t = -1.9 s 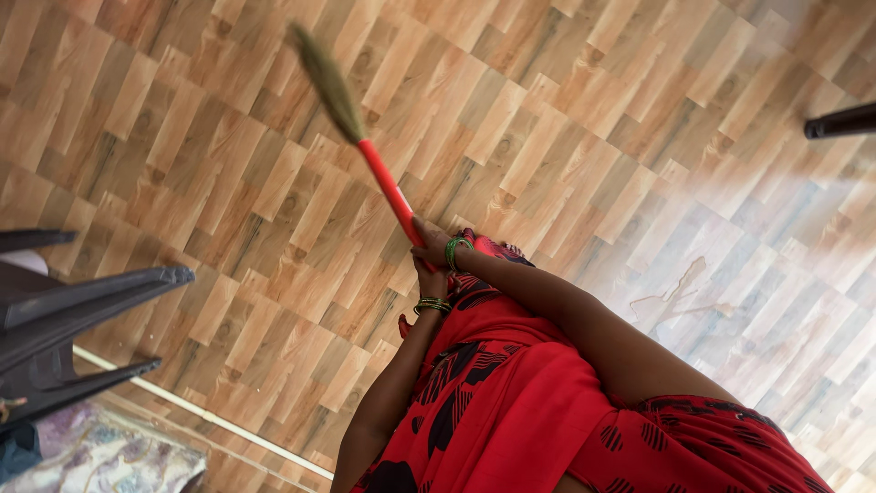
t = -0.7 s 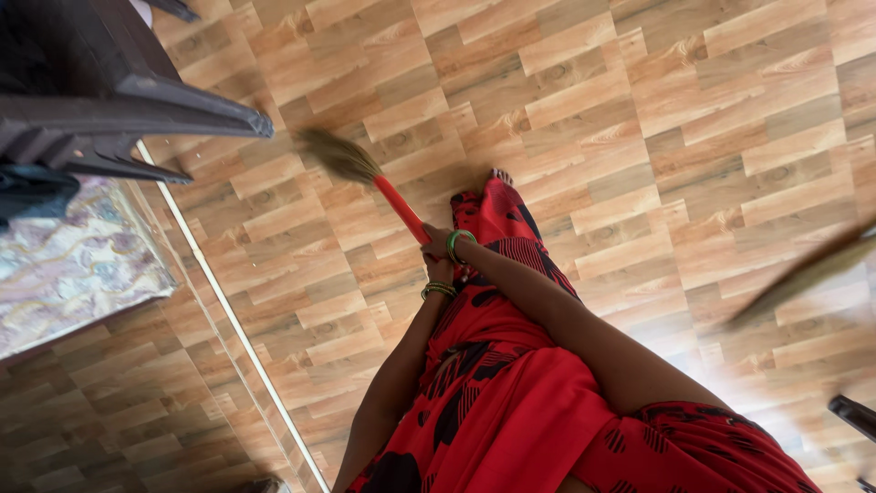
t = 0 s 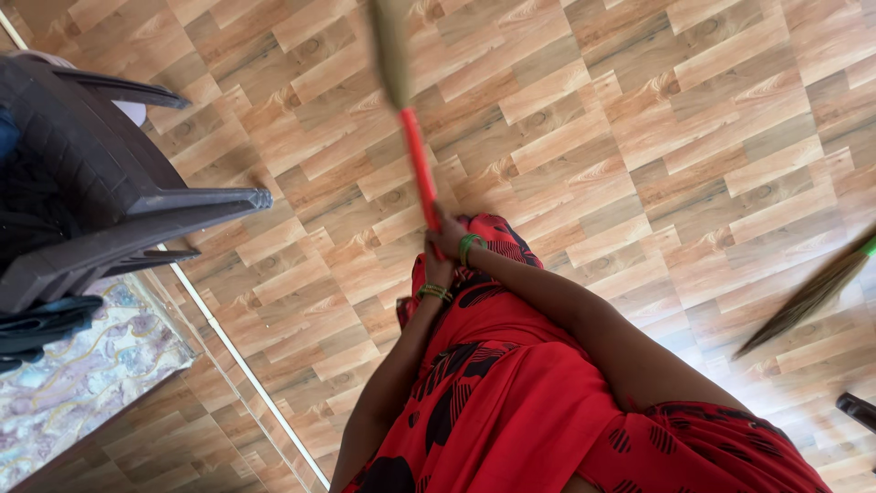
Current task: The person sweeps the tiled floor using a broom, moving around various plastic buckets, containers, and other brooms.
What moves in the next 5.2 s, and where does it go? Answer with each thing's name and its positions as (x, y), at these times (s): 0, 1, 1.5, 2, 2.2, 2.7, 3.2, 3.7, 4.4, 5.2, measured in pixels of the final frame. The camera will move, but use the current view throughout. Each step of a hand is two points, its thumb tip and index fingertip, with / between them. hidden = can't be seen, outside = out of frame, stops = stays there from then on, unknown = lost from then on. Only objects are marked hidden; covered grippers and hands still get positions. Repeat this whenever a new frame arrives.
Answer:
grass broom with red handle: (407, 111) (328, 69) (352, 87) (248, 59) (230, 129) (202, 12) (172, 62) outside outside outside
left hand: (459, 249)/(434, 228) (401, 201)/(375, 181) (382, 164)/(379, 159) (360, 152)/(341, 145) (324, 136)/(321, 142) (272, 143)/(254, 123) (233, 103)/(245, 105) (198, 99)/(186, 93) (149, 12)/(149, 12) (162, 61)/(193, 41)
right hand: (426, 229)/(439, 197) (360, 181)/(372, 145) (352, 157)/(364, 158) (310, 142)/(318, 108) (299, 156)/(305, 130) (247, 124)/(265, 98) (211, 120)/(226, 99) (165, 93)/(176, 59) (119, 5)/outside (188, 17)/(211, 47)

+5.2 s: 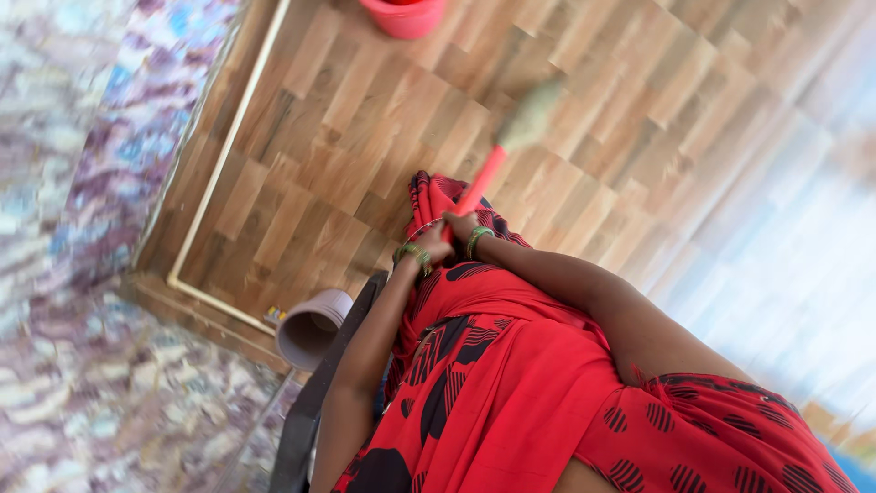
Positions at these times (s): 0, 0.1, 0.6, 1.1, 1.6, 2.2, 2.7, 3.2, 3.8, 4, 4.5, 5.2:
grass broom with red handle: (500, 149) (479, 142) (470, 192) (658, 174) (633, 211) (638, 80) (671, 143) (585, 23) (687, 43) outside (670, 26) outside
left hand: (449, 256)/(448, 225) (453, 266)/(450, 236) (476, 261)/(473, 259) (570, 260)/(570, 237) (586, 265)/(578, 267) (595, 217)/(578, 180) (597, 200)/(589, 184) (581, 144)/(567, 127) (594, 137)/(592, 118) (588, 124)/(574, 96) (609, 95)/(607, 81) (638, 55)/(632, 59)
right hand: (443, 209)/(454, 220) (432, 224)/(458, 222) (449, 251)/(458, 236) (570, 217)/(593, 211) (582, 230)/(582, 231) (583, 179)/(603, 158) (599, 167)/(612, 178) (558, 111)/(571, 98) (595, 94)/(615, 102) (563, 84)/(588, 71) (598, 73)/(609, 86) (612, 35)/(606, 50)

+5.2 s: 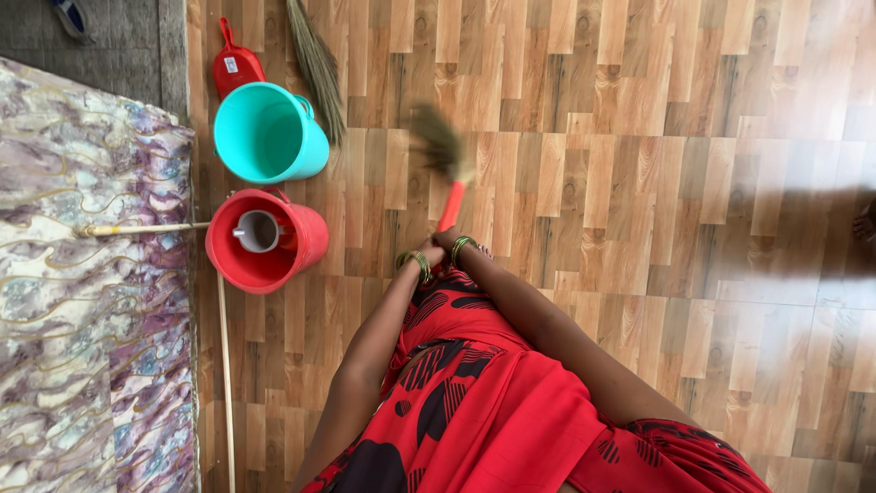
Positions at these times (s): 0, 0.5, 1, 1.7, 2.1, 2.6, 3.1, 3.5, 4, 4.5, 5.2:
grass broom with red handle: (458, 182) (413, 106) (479, 115) (441, 101) (412, 17) (427, 34) outside outside outside outside outside
left hand: (449, 250)/(454, 245) (450, 226)/(434, 207) (445, 197)/(445, 182) (400, 170)/(404, 153) (399, 141)/(398, 123) (397, 103)/(402, 99) (390, 63)/(373, 48) (403, 58)/(407, 50) outside outside outside
right hand: (429, 234)/(437, 237) (419, 205)/(435, 178) (433, 171)/(452, 170) (396, 149)/(419, 155) (376, 110)/(410, 92) (385, 89)/(409, 93) (353, 34)/(375, 16) (394, 21)/(415, 36) (353, 4)/outside outside outside

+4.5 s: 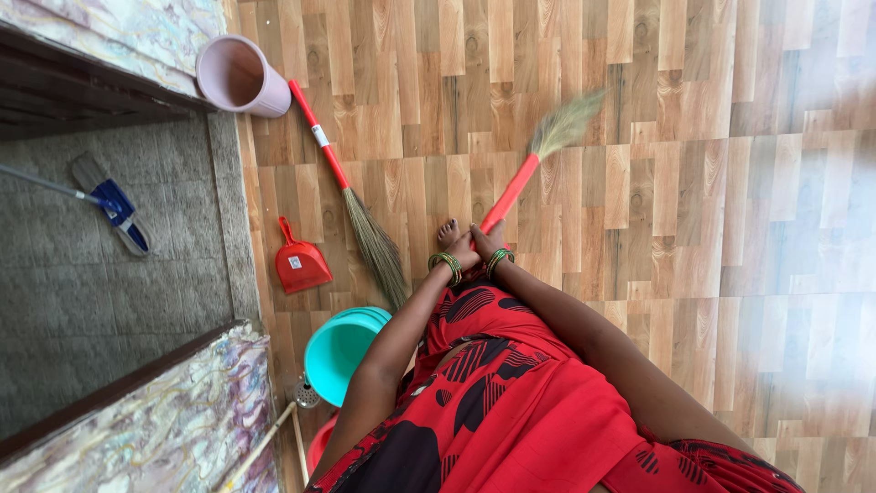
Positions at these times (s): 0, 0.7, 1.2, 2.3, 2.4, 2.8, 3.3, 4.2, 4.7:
grass broom with red handle: (532, 157) (485, 137) (397, 64) (326, 36) (363, 40) outside (456, 3) (544, 53) outside
left hand: (483, 258)/(476, 231) (453, 221)/(449, 200) (437, 187)/(421, 165) (409, 110)/(382, 107) (411, 104)/(393, 98) (394, 88)/(381, 51) (410, 74)/(418, 68) (469, 89)/(480, 84) (477, 53)/(479, 18)
right hand: (470, 219)/(492, 216) (444, 193)/(462, 192) (403, 161)/(425, 137) (371, 104)/(374, 83) (379, 106)/(384, 91) (371, 46)/(400, 37) (399, 53)/(425, 59) (472, 59)/(487, 77) (480, 7)/(513, 5)

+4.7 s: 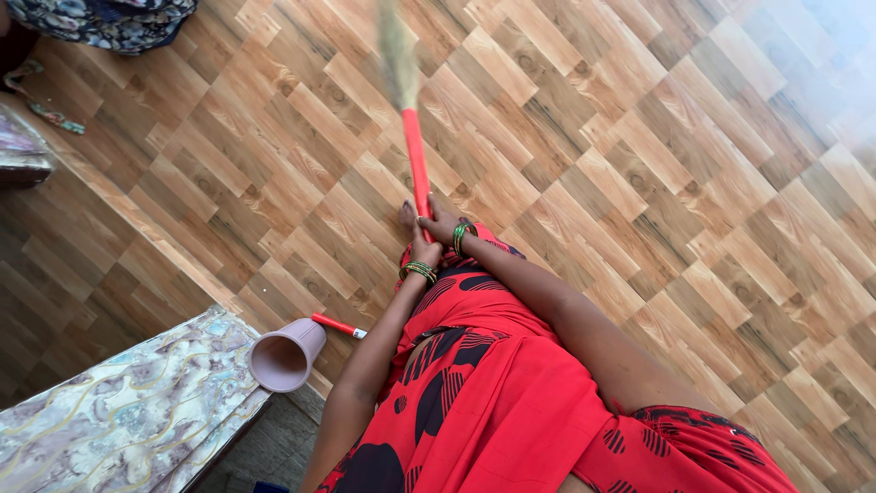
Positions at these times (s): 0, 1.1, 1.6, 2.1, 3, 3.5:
grass broom with red handle: (409, 112) (297, 99) (395, 32) (313, 29) outside outside
left hand: (441, 244)/(419, 214) (372, 178)/(349, 169) (370, 160)/(369, 136) (350, 111)/(340, 104) (353, 31)/(340, 18) outside
right hand: (417, 214)/(435, 184) (338, 172)/(347, 147) (357, 123)/(396, 110) (321, 100)/(338, 85) (331, 6)/(356, 2) outside

